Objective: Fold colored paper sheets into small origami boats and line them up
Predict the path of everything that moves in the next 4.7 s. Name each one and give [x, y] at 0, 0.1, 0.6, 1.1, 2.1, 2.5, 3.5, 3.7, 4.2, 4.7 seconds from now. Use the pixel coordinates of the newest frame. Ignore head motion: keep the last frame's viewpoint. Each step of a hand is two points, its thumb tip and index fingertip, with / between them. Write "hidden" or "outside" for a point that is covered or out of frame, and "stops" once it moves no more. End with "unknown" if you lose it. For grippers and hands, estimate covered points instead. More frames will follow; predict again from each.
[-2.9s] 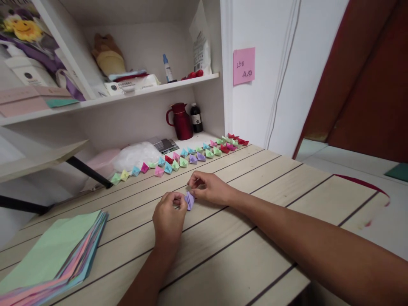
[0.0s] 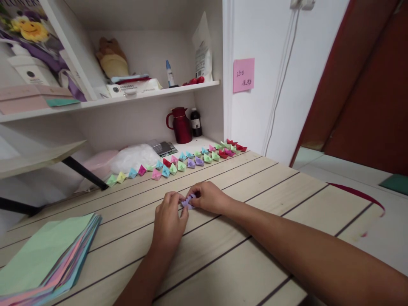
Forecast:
purple origami paper boat: [187, 202] [187, 203] [190, 205] [192, 207] [195, 207] [196, 208] [190, 209] [188, 204] stops
left hand: [183, 207]/[185, 202] [183, 208]/[186, 203] [185, 208]/[188, 204] [184, 213]/[190, 208] [185, 209]/[192, 208] [185, 209]/[193, 208] [186, 210]/[184, 213] [187, 210]/[180, 199] [186, 205]/[183, 203] [183, 206]/[178, 196]
right hand: [191, 203]/[187, 200] [192, 202]/[187, 201] [195, 201]/[188, 201] [196, 209]/[194, 207] [202, 204]/[200, 204] [201, 207]/[196, 204] [193, 208]/[194, 205] [193, 203]/[195, 200] [191, 203]/[194, 200] [192, 207]/[195, 203]

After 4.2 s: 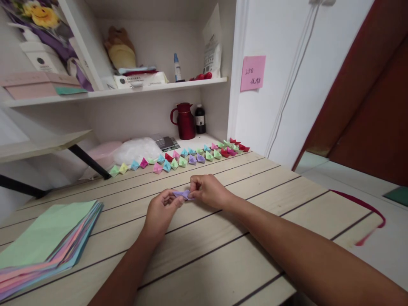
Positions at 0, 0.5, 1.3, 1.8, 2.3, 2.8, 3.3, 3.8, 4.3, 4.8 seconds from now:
purple origami paper boat: [183, 196] [184, 198] [185, 201] [185, 199] [183, 197] [184, 199] [187, 203] [170, 185] [182, 191] [184, 192]
left hand: [184, 199]/[183, 196] [182, 200]/[178, 190] [189, 207]/[189, 196] [184, 199]/[183, 198] [181, 195]/[180, 195] [184, 195]/[183, 197] [191, 203]/[188, 202] [172, 187]/[173, 188] [183, 191]/[184, 191] [185, 193]/[186, 197]
right hand: [190, 197]/[193, 194] [191, 201]/[194, 198] [192, 204]/[190, 195] [190, 194]/[185, 196] [186, 201]/[189, 202] [190, 197]/[190, 202] [191, 197]/[193, 203] [183, 180]/[183, 182] [177, 191]/[189, 193] [182, 182]/[187, 192]

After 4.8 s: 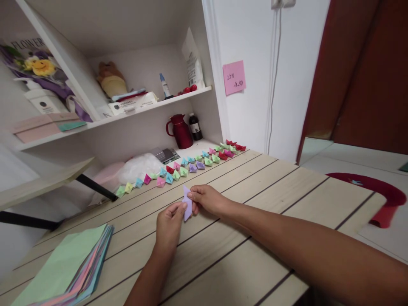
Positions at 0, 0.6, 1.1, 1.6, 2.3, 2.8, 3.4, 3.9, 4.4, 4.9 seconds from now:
purple origami paper boat: [187, 204] [179, 199] [181, 201] [185, 203] [192, 214] [196, 207] [192, 213] [189, 202] [187, 205] [187, 207]
left hand: [188, 204]/[190, 208] [181, 203]/[184, 202] [183, 203]/[186, 203] [183, 204]/[188, 206] [190, 211]/[194, 215] [189, 211]/[193, 215] [190, 214]/[192, 218] [186, 209]/[180, 202] [190, 207]/[189, 206] [180, 202]/[185, 211]
right hand: [184, 194]/[190, 203] [179, 203]/[187, 208] [183, 214]/[190, 217] [187, 222]/[191, 219] [194, 208]/[194, 209] [193, 214]/[191, 206] [194, 215]/[196, 214] [196, 202]/[197, 199] [193, 206]/[194, 206] [193, 206]/[194, 206]

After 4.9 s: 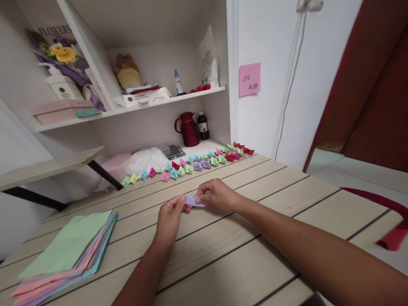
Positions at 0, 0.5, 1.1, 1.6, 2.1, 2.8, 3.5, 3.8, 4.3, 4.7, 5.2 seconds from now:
purple origami paper boat: [193, 202] [193, 202] [193, 202] [197, 206] [193, 207] [197, 202] [198, 200] [200, 201] [199, 202] [202, 202] [202, 202]
left hand: [187, 196]/[190, 205] [196, 206]/[193, 208] [195, 202]/[198, 210] [193, 201]/[193, 209] [187, 195]/[191, 213] [188, 204]/[187, 196] [190, 208]/[193, 209] [191, 208]/[194, 212] [191, 207]/[194, 210] [197, 210]/[198, 213] [196, 210]/[198, 213]
right hand: [198, 202]/[199, 202] [198, 202]/[199, 202] [198, 200]/[200, 201] [199, 204]/[200, 204] [198, 206]/[199, 205] [204, 203]/[201, 199] [205, 202]/[197, 191] [204, 192]/[203, 191] [204, 197]/[204, 197] [206, 196]/[206, 197] [206, 194]/[203, 190]

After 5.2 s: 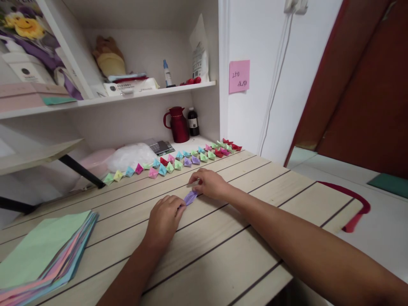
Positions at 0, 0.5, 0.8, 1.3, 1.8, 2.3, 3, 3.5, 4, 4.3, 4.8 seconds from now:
left hand: [183, 207]/[185, 210] [182, 206]/[185, 210] [183, 206]/[186, 210] [185, 211]/[188, 211] [190, 209]/[190, 212] [183, 216]/[182, 199] [185, 213]/[189, 211] [185, 209]/[188, 212] [179, 204]/[183, 205] [172, 201]/[177, 191] [178, 210]/[182, 209]
right hand: [194, 191]/[191, 186] [192, 200]/[188, 196] [191, 200]/[187, 201] [191, 199]/[189, 202] [193, 199]/[191, 204] [191, 201]/[186, 204] [186, 191]/[182, 189] [192, 198]/[185, 197] [190, 195]/[184, 195] [188, 193]/[183, 194] [189, 189]/[184, 189]

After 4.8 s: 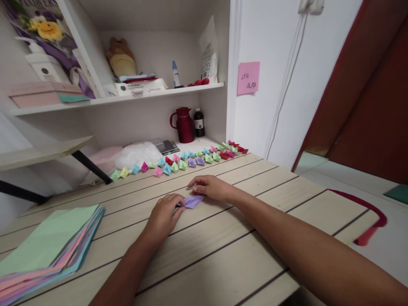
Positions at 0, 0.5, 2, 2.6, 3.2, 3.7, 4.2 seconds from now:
left hand: [182, 209]/[186, 209] [179, 207]/[182, 209] [181, 212]/[181, 213] [185, 210]/[183, 214] [181, 216]/[181, 211] [188, 222]/[193, 212] [176, 206]/[176, 195]
right hand: [193, 189]/[188, 189] [197, 201]/[190, 194] [198, 199]/[193, 199] [198, 201]/[195, 202] [200, 198]/[192, 191] [199, 200]/[190, 192] [200, 196]/[198, 196]

